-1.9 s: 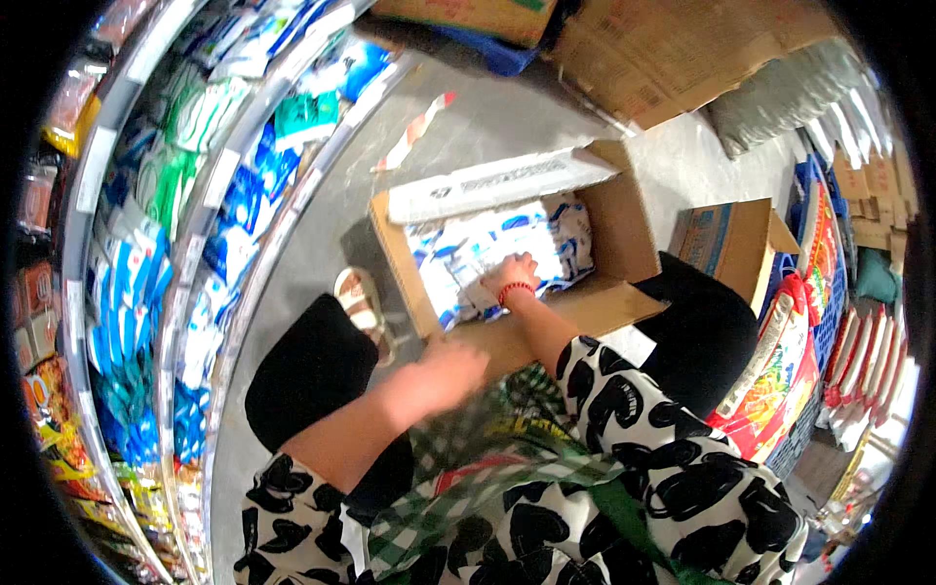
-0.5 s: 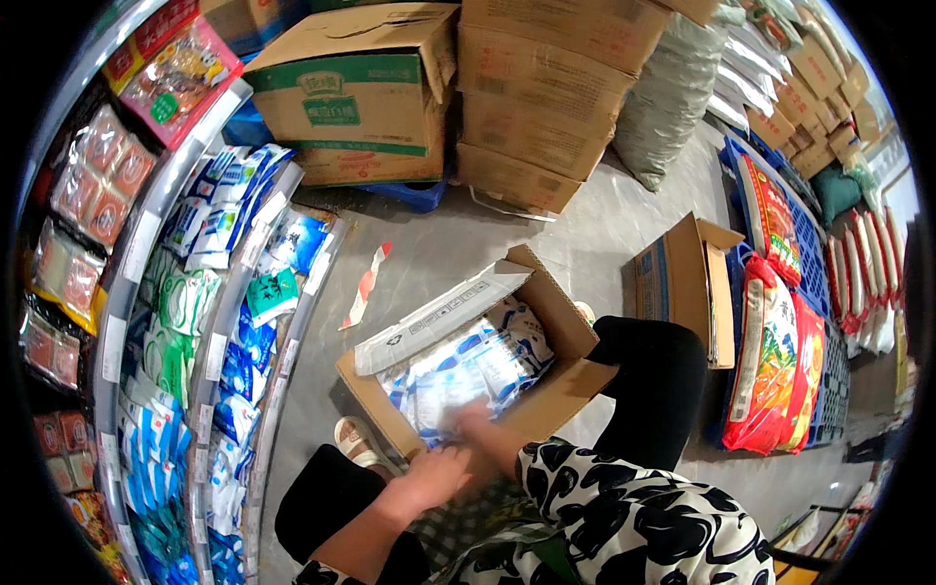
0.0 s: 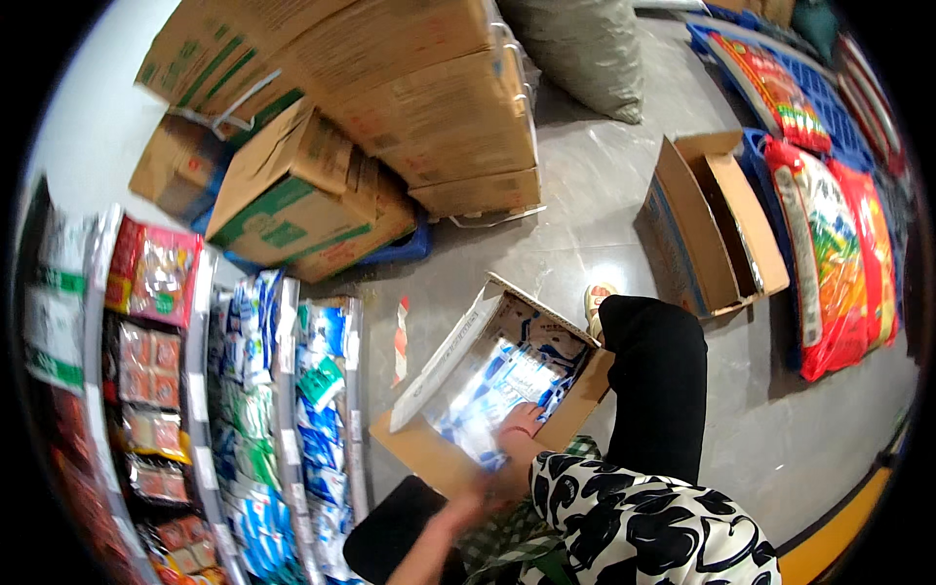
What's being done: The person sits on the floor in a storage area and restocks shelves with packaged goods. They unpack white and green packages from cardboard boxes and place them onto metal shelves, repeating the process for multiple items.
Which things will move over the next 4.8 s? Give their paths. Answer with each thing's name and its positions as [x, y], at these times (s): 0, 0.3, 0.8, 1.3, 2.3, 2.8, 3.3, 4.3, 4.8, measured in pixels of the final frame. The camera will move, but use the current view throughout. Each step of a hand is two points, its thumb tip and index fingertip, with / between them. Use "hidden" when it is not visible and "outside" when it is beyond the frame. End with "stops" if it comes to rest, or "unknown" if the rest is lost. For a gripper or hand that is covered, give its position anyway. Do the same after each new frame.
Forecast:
white and blue salt packet: hidden hidden [478, 419] [467, 396] [361, 537] [377, 515] outside [347, 583] [337, 581]
white and blue salt packet: hidden hidden [484, 414] [478, 393] [367, 514] [380, 568] outside [331, 561] [332, 561]
left hand: [506, 502]/[503, 485] [508, 514]/[503, 495] [515, 518]/[509, 495] [436, 473]/[441, 470] [350, 530]/[352, 501] [387, 543]/[368, 517] outside outside/[351, 579] [342, 580]/[339, 579]
right hand: [513, 421]/[528, 404] [497, 428]/[517, 403] [482, 440]/[515, 417] [468, 412]/[491, 421] [419, 472]/[390, 484] [412, 478]/[387, 473] outside/[331, 577] [336, 533]/[331, 527] [330, 530]/[324, 523]

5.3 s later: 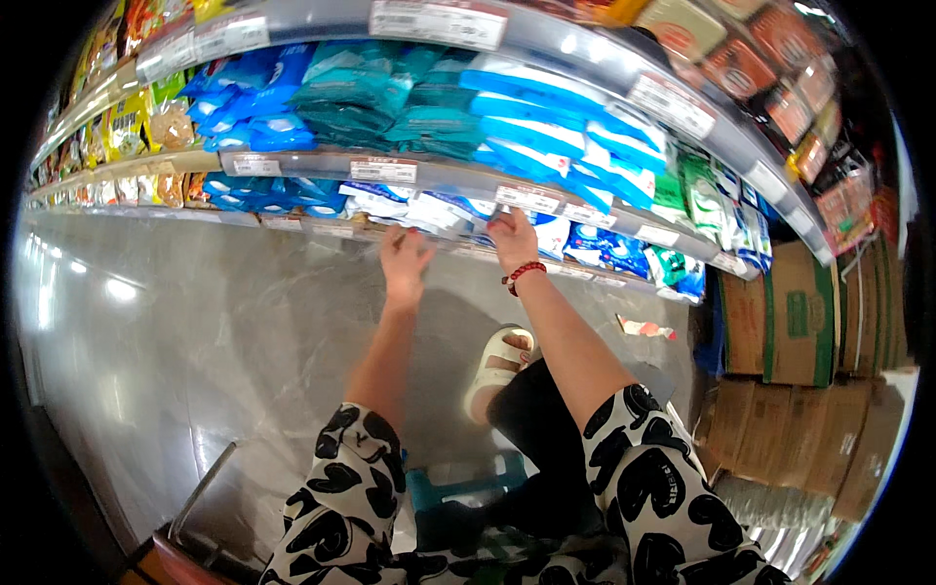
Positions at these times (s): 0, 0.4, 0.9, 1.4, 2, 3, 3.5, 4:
white cardboard box with blue stripe: [636, 450] [636, 450] [623, 444] [624, 446] [636, 446] [578, 414] [627, 435] [648, 441]
left hand: [415, 231]/[401, 224] [498, 309]/[490, 290] [703, 438]/[710, 410] [643, 420]/[662, 404] [677, 391]/[699, 360] [547, 377]/[524, 361] [631, 409]/[607, 390] [658, 406]/[643, 401]
right hand: [489, 225]/[498, 216] [638, 336]/[642, 322] [627, 525]/[636, 517] [663, 512]/[671, 514] [651, 510]/[649, 505] [624, 489]/[609, 488] [642, 502]/[629, 499] [648, 515]/[634, 519]

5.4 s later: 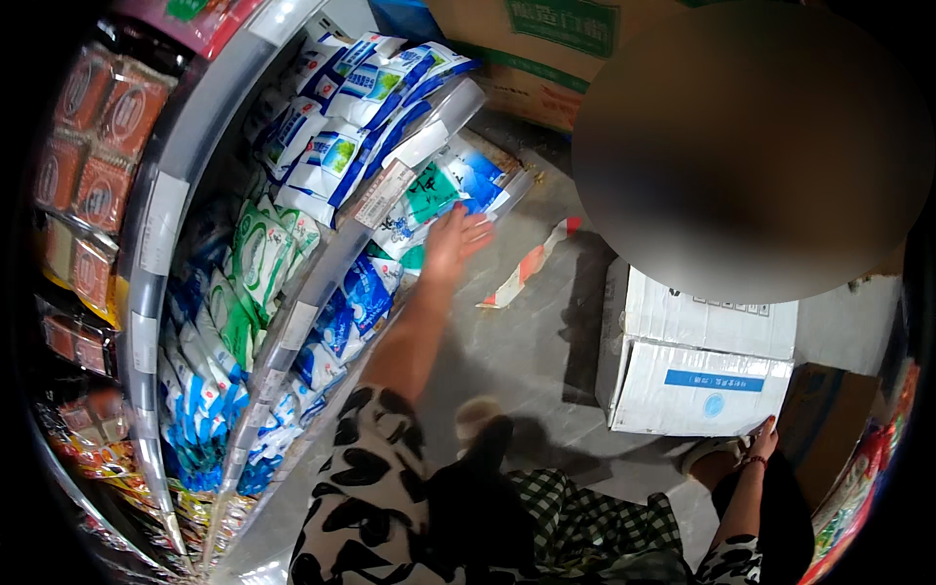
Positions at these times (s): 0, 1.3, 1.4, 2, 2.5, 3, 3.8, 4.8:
white cardboard box with blue stripe: [699, 351] [699, 351] [699, 351] [699, 351] [676, 324] [668, 329] [709, 316] [808, 282]
left hand: [452, 205]/[461, 205] [417, 219]/[394, 211] [428, 214]/[394, 206] [514, 457]/[533, 410] [587, 393]/[550, 370] [584, 377]/[561, 362] [663, 361]/[636, 317] [588, 503]/[604, 459]
right hand: [776, 418]/[777, 423] [480, 177]/[457, 169] [499, 183]/[475, 159] [807, 534]/[804, 520] [794, 431]/[796, 408] [711, 431]/[732, 410] [757, 409]/[762, 404] [762, 527]/[760, 524]

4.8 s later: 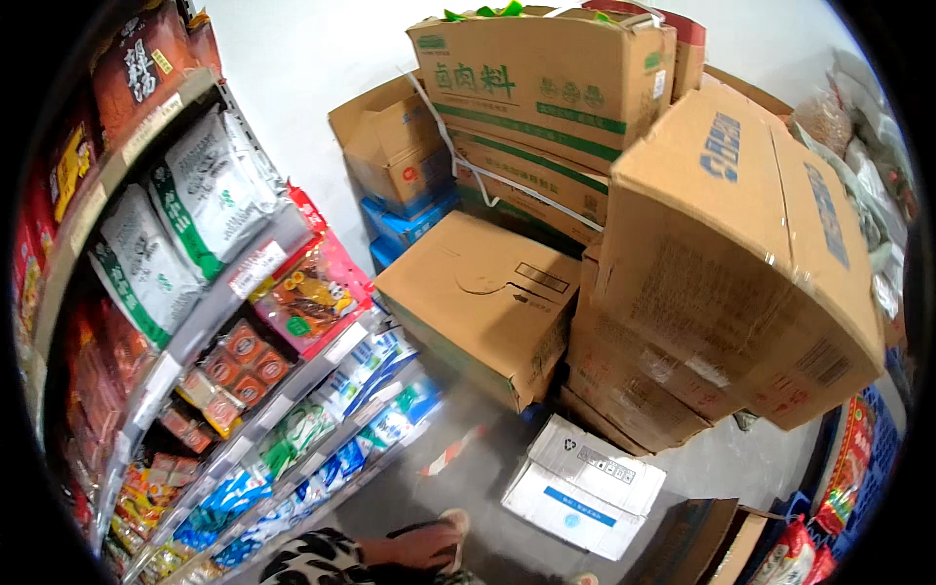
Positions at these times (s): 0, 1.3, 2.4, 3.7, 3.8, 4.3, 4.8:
open brown carton of blue packets: [395, 143] [399, 118] [389, 121] [391, 128] [390, 126] [390, 120] [378, 110]
open carton of green snack bags: [541, 80] [541, 80] [541, 80] [541, 80] [541, 80] [541, 80] [508, 46]
left hand: [451, 558]/[461, 540] [381, 130]/[376, 126] [405, 129]/[384, 161] [402, 136]/[395, 161] [401, 136]/[395, 160] [397, 136]/[389, 162] [372, 131]/[369, 148]
right hand: outside [611, 65]/[600, 50] [623, 76]/[632, 71] [648, 88]/[648, 75] [641, 83]/[646, 75] [618, 76]/[620, 68] [608, 84]/[612, 68]

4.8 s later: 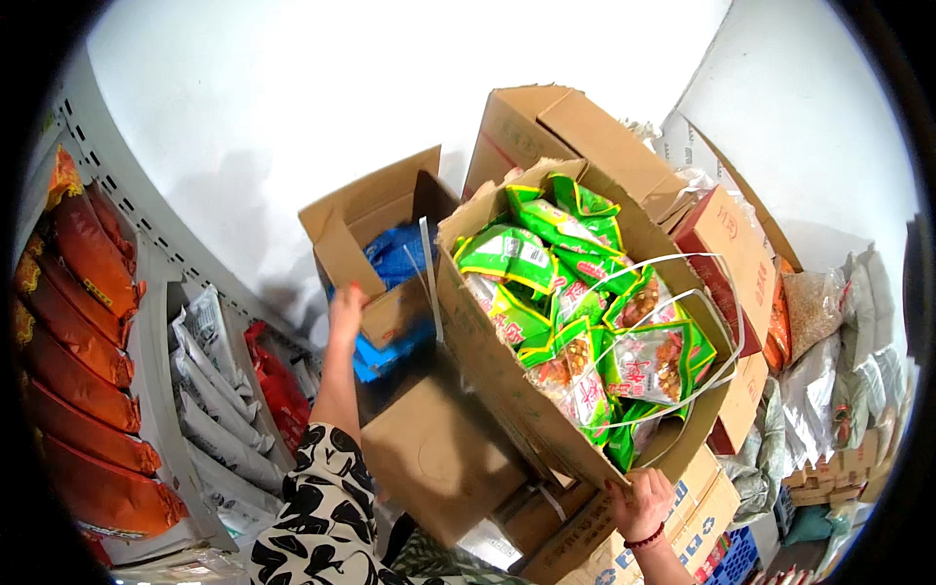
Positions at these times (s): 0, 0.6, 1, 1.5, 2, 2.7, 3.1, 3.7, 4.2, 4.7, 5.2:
open brown carton of blue packets: [383, 249] [409, 242] stops
open carton of green snack bags: [578, 322] [609, 336] [581, 318] [588, 330] [537, 365] [530, 407] [780, 384] [780, 325] [794, 369] stops
brown carton of white and green packets: [528, 419] [528, 419] [528, 419] [528, 419] [528, 419] [528, 419] [528, 419] [528, 419] [546, 367] [533, 380] [529, 377]
left hand: [371, 283]/[363, 285] [393, 242]/[391, 236] [441, 220]/[433, 208] [423, 247]/[428, 238] [397, 224]/[405, 224] [335, 185]/[352, 181] outside [753, 175]/[738, 132] [587, 399]/[582, 384] [500, 475]/[525, 449] [488, 476]/[521, 455]
right hand: [619, 486]/[632, 483] [614, 490]/[630, 491] [662, 463]/[695, 452] [652, 472]/[661, 452] [572, 527]/[598, 508] [646, 566]/[662, 519] [825, 537]/[837, 507] [873, 348]/[865, 339] [725, 472]/[726, 461] [658, 470]/[674, 457] [540, 435]/[547, 427]

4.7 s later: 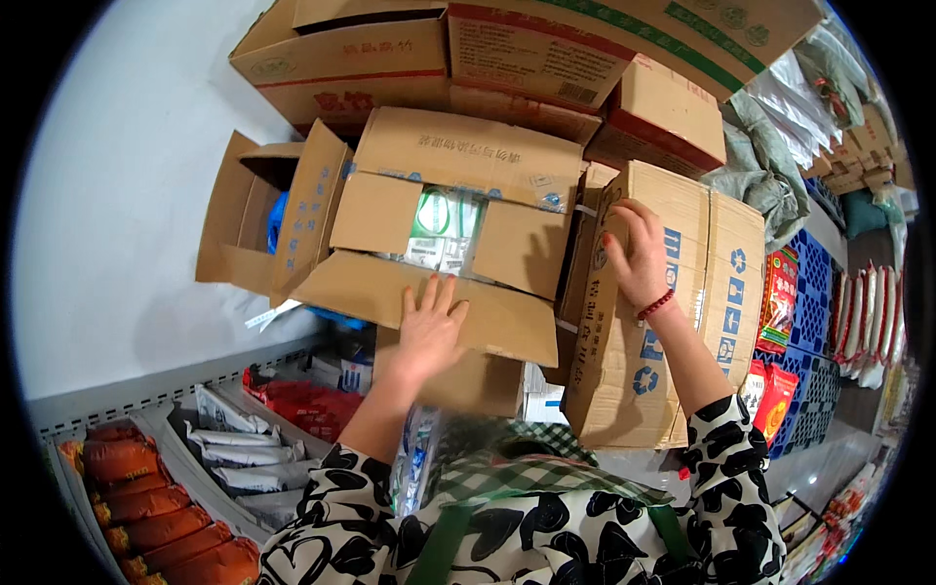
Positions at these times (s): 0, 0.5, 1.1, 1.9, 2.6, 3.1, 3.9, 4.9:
brown carton of white and green packets: [446, 227] [436, 230] [447, 226] [448, 319] [460, 295] [445, 251] [425, 324] [414, 332]
left hand: [459, 343]/[462, 302] [458, 347]/[467, 309] [463, 342]/[469, 309] [554, 499]/[544, 492] [523, 451]/[502, 425] [530, 276]/[537, 222] [398, 357]/[404, 353] [459, 429]/[426, 404]
right hand: [609, 235]/[615, 211] [482, 273]/[484, 259] [575, 265]/[570, 261] [574, 244]/[586, 222] [572, 270]/[568, 226] [593, 262]/[581, 255] [507, 390]/[504, 390] [554, 344]/[558, 339]

